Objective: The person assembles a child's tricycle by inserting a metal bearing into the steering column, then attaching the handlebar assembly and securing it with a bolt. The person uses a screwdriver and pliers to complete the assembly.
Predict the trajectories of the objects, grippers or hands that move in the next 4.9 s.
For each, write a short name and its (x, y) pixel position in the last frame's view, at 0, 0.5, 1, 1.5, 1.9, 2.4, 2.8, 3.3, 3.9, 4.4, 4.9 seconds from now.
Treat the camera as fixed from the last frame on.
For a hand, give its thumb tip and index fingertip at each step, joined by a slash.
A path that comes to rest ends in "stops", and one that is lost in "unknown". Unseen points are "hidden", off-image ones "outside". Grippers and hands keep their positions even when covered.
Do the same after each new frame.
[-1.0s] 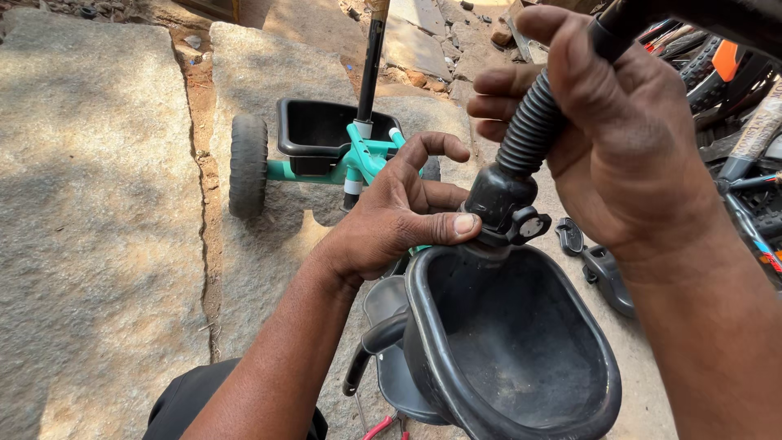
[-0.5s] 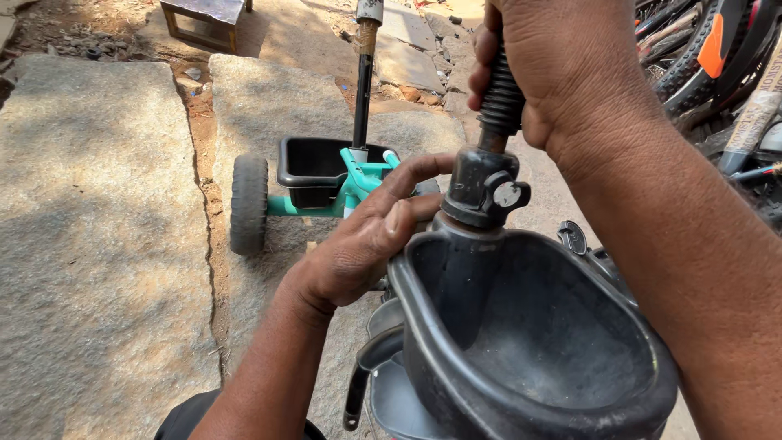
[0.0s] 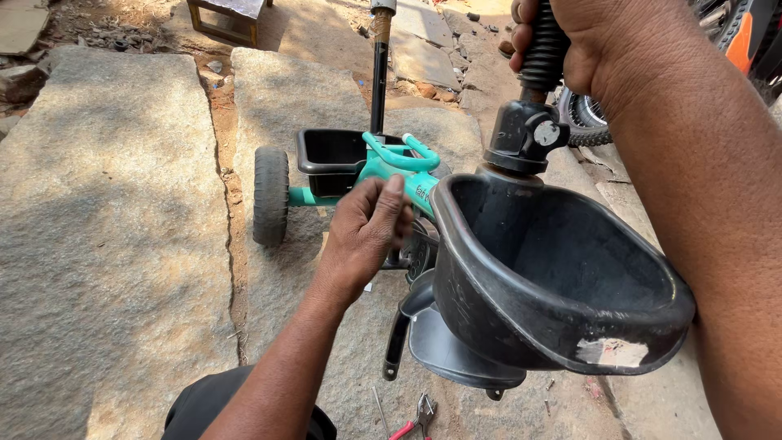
teal tricycle with black handlebar and basket: (470, 220) (466, 222) (459, 233) (457, 243) (454, 231) (461, 222) (460, 220) (452, 219) (451, 221) (453, 220) (464, 226)
left hand: (400, 181)/(407, 211) (427, 278)/(421, 326) (419, 287)/(414, 339) (424, 294)/(420, 338) (413, 284)/(415, 327) (420, 287)/(413, 333) (417, 280)/(409, 329) (416, 277)/(405, 330) (418, 281)/(410, 331) (417, 281)/(408, 334) (427, 286)/(423, 330)
right hand: outside outside (515, 198)/(497, 179) (498, 228)/(487, 171) (499, 207)/(490, 149) (511, 211)/(497, 155) (507, 214)/(494, 151) (509, 196)/(488, 174) (504, 204)/(474, 192) (509, 198)/(486, 188) (521, 214)/(494, 200)

